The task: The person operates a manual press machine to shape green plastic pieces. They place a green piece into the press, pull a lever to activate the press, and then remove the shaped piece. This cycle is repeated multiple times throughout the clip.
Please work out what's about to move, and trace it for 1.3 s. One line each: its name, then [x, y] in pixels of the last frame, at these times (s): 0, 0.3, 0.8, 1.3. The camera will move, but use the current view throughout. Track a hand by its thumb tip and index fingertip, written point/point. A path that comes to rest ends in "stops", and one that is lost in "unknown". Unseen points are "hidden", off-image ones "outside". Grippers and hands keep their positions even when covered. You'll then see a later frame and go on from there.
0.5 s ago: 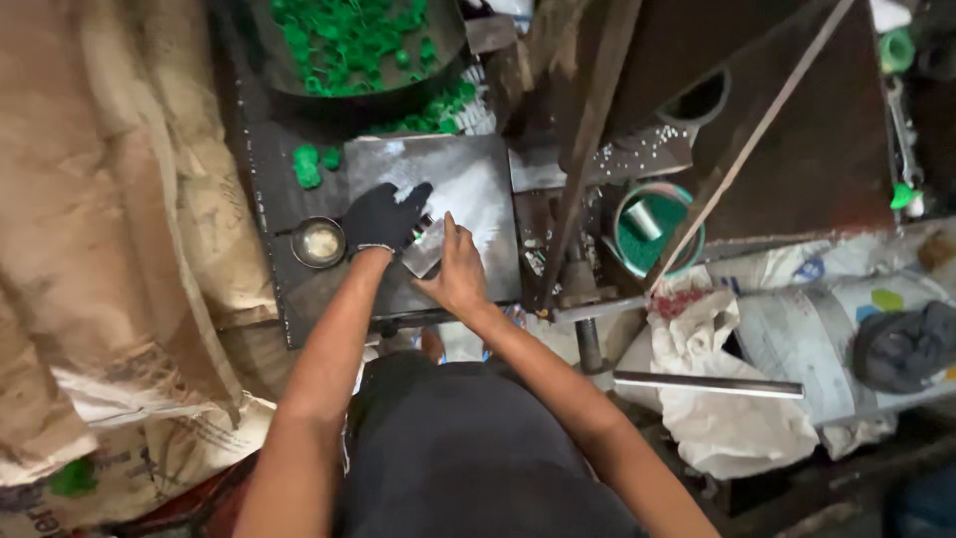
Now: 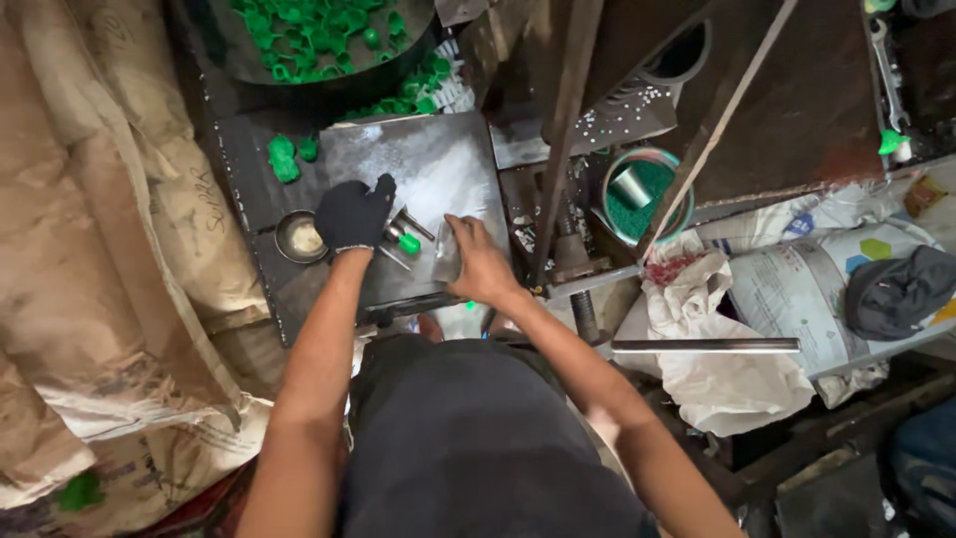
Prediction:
flat steel mold block: [447, 253] [455, 203] stops
green molded plastic piece: [409, 244] [407, 243] [411, 250] [436, 276]
right hand: [447, 283]/[452, 210] [457, 242]/[472, 215] [406, 264]/[419, 246] [432, 286]/[443, 272]

